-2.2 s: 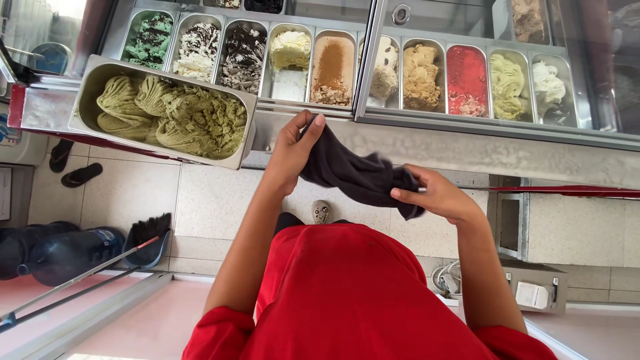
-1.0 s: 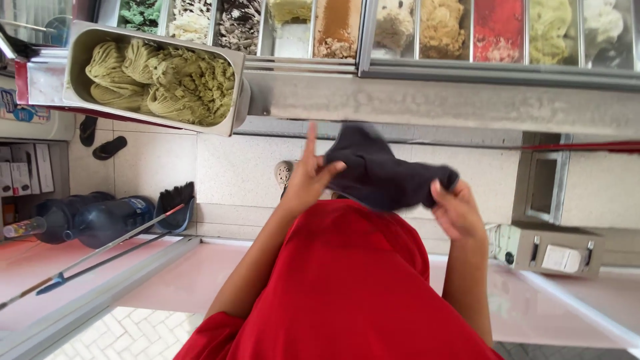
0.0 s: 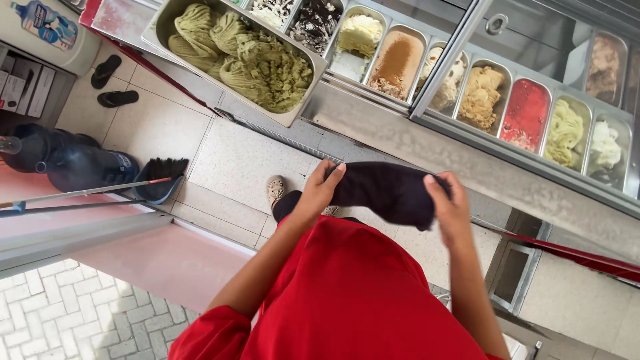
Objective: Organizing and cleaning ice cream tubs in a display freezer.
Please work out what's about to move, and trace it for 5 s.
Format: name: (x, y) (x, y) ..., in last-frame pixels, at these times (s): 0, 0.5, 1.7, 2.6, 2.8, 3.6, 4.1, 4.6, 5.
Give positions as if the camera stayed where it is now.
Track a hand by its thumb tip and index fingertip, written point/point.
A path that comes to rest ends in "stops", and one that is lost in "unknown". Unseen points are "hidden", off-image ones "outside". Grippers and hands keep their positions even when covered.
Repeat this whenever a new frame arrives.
dark cleaning cloth: (388, 192) (353, 143) (294, 133) (326, 61) (317, 84) (321, 51) outside (153, 21) (167, 41)
steel tub of pistachio ice cream: (238, 55) (238, 55) (230, 47) (231, 37) (237, 32) (228, 38) (218, 37) (201, 27) (217, 41)
left hand: (343, 165)/(339, 179) (359, 161)/(353, 134) (275, 116)/(274, 111) (278, 99)/(274, 109) (279, 97)/(278, 107) (153, 36)/(172, 54) (188, 21)/(177, 43) (193, 22)/(175, 40) (194, 24)/(176, 46)
right hand: (423, 179)/(425, 184) (369, 167)/(380, 131) (299, 117)/(297, 114) (307, 71)/(337, 53) (296, 92)/(329, 73) (305, 49)/(313, 53) outside (165, 22)/(145, 27) (162, 53)/(168, 46)

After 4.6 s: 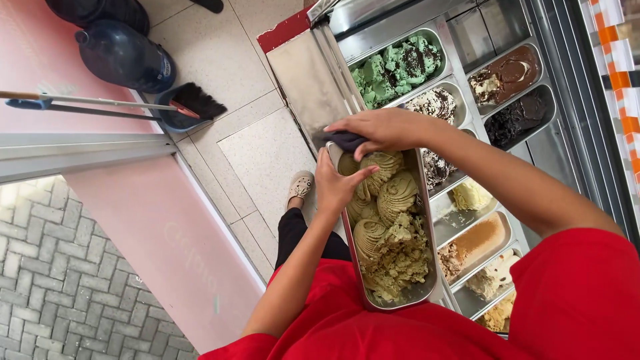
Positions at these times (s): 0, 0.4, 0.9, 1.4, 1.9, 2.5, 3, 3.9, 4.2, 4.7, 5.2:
dark cleaning cloth: (345, 139) (333, 140) (338, 125) (421, 138) (449, 308) outside (282, 292) (297, 195) (322, 230) (358, 194) (382, 170)
steel tub of pistachio ice cream: (386, 220) (384, 221) (385, 222) (380, 216) (382, 214) (385, 300) (385, 300) (371, 294) (359, 332) (356, 323) (345, 308)
left hand: (377, 171)/(343, 152) (375, 167)/(338, 149) (348, 164)/(337, 165) (360, 153)/(338, 158) (356, 143)/(339, 152) outside/(331, 302) (281, 279)/(303, 276) (281, 200)/(317, 187) (312, 204)/(363, 216) (342, 176)/(376, 172) (352, 163)/(376, 162)
right hand: (357, 161)/(331, 127) (321, 152)/(330, 137) (328, 124)/(332, 117) (408, 129)/(411, 136) (436, 296)/(440, 295) (327, 352)/(341, 308) (483, 268)/(477, 246) (428, 260)/(427, 251) (437, 319)/(468, 329) (422, 311)/(452, 323) (413, 308)/(444, 324)

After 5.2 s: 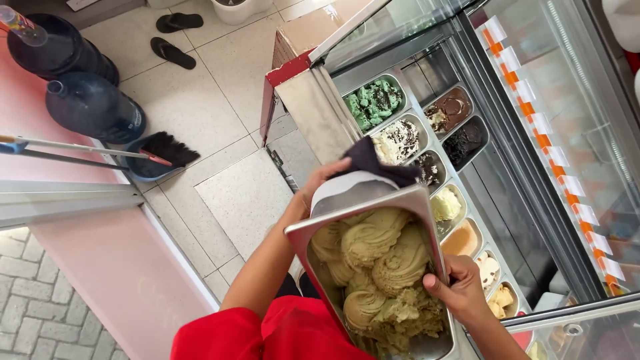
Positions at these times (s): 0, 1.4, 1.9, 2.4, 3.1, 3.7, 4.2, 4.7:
dark cleaning cloth: (378, 163) (368, 264) (306, 219) (298, 129) (296, 112) (304, 129) stops
steel tub of pistachio ice cream: (375, 275) (451, 185) (468, 191) (463, 199) (445, 146) (405, 120) (402, 171) (407, 174)
left hand: (348, 162)/(366, 163) (357, 242)/(369, 248) (308, 193)/(315, 209) (299, 118)/(301, 123) (336, 129)/(338, 111) (361, 142)/(335, 135) (371, 181)/(350, 173) (379, 177)/(369, 174)
right hand: (424, 281)/(452, 291) (488, 192)/(488, 199) (497, 205)/(498, 217) (486, 215)/(487, 223) (459, 168)/(456, 186) (422, 146)/(417, 160) (432, 201)/(413, 203) (375, 236)/(363, 242)

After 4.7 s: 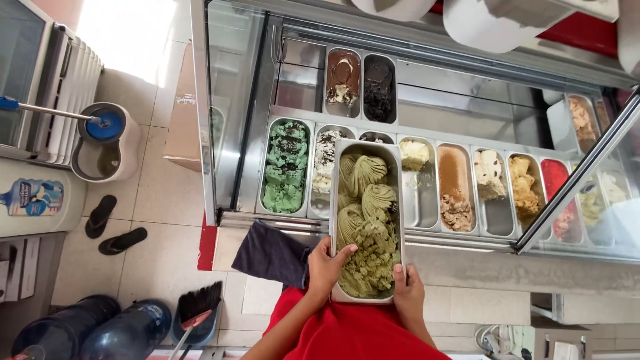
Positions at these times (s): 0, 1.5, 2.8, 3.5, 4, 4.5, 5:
steel tub of pistachio ice cream: (366, 220) (310, 97) (298, 105) (297, 105) (295, 105) (292, 95) (292, 95)
steel tub of black chocolate ice cream: (378, 88) (378, 88) (378, 88) (378, 88) (373, 121) (368, 122) (365, 104)
steel tub of chocolate-glazed ice cream: (342, 82) (342, 82) (342, 82) (342, 82) (342, 82) (324, 114) (328, 109)
left hand: (352, 248)/(343, 252) (288, 105)/(290, 116) (313, 116)/(316, 115) (306, 136)/(314, 135) (305, 139)/(314, 136) (311, 135)/(316, 133) (359, 130)/(363, 119)
right hand: (398, 269)/(395, 278) (325, 107)/(334, 116) (319, 121)/(316, 131) (321, 121)/(320, 129) (395, 128)/(391, 138) (383, 132)/(381, 138) (382, 128)/(389, 130)

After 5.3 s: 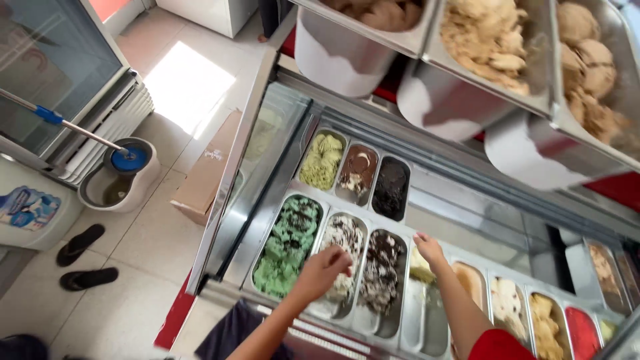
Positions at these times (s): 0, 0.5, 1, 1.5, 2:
steel tub of chocolate-glazed ice cream: (357, 174) (357, 174) (357, 160) (356, 156) (359, 155)
left hand: (351, 258)/(352, 265) (216, 186)/(184, 169) (207, 184)/(190, 172) (214, 178)/(195, 169) (231, 198)/(205, 184)
right hand: (410, 235)/(415, 234) (353, 205)/(353, 203) (336, 182)/(340, 190) (331, 178)/(333, 184) (319, 213)/(315, 208)

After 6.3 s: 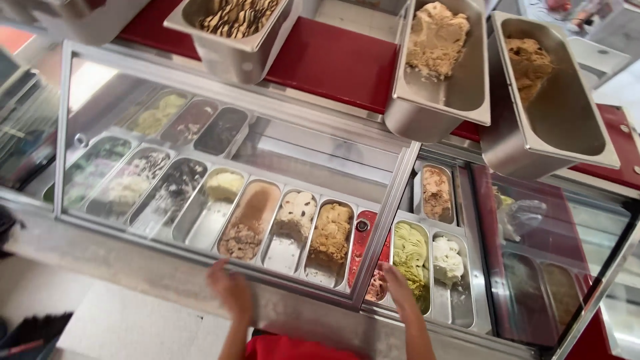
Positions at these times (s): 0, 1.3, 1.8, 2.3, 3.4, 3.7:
sliding glass freezer door: (230, 175) (252, 205) (317, 213) (291, 189) outside outside
left hand: (235, 279)/(230, 264) (76, 191)/(94, 205) (188, 216)/(196, 230) (237, 259)/(253, 241) outside outside

